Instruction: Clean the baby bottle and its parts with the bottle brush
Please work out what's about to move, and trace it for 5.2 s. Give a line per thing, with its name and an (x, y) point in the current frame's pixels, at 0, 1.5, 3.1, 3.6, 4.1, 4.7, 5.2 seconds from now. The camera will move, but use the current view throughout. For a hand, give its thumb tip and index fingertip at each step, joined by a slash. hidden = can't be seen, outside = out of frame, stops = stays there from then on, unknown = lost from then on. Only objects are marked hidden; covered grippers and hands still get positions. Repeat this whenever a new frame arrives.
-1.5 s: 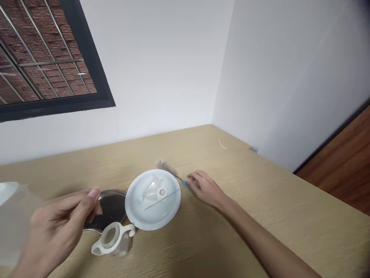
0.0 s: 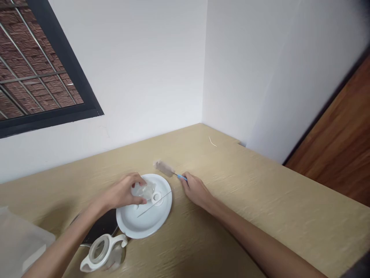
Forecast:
bottle brush with blue handle: (171, 172) (137, 193) hidden hidden (142, 198) (147, 193) (156, 183)
clear plastic bottle cap: (143, 191) (103, 211) (102, 215) (91, 214) (94, 211) stops
left hand: (145, 200)/(145, 187) (97, 222)/(93, 207) (89, 229)/(78, 208) (86, 224)/(81, 207) (86, 221)/(93, 205) (91, 223)/(92, 207) (89, 222)/(91, 208)
right hand: (178, 178)/(182, 180) (160, 211)/(149, 198) unknown

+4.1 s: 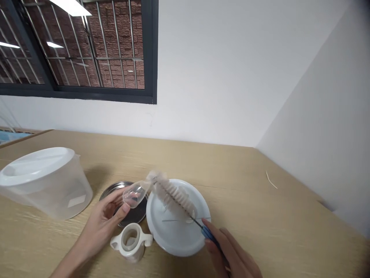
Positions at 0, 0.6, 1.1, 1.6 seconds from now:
bottle brush with blue handle: (186, 209) (193, 206) (203, 200) (186, 218)
left hand: (131, 201)/(135, 187) (131, 205)/(133, 188) (130, 203)/(131, 187) (128, 200)/(128, 186)
right hand: (210, 245)/(204, 221) (213, 242)/(207, 218) (225, 223)/(219, 215) (211, 239)/(209, 235)

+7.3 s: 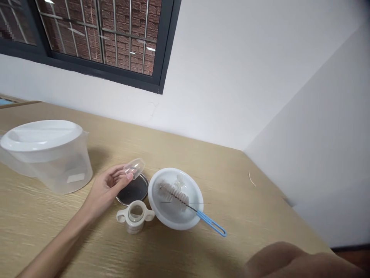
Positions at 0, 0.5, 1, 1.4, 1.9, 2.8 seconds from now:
bottle brush with blue handle: (185, 203) (185, 203) (185, 203) (187, 203) (198, 187) hidden
clear plastic bottle cap: (134, 168) (135, 169) (134, 169) (139, 172) (138, 173) (136, 177)
left hand: (135, 173)/(133, 166) (136, 173)/(133, 167) (134, 173)/(132, 165) (138, 181)/(131, 168) (137, 181)/(133, 164) (138, 185)/(131, 164)

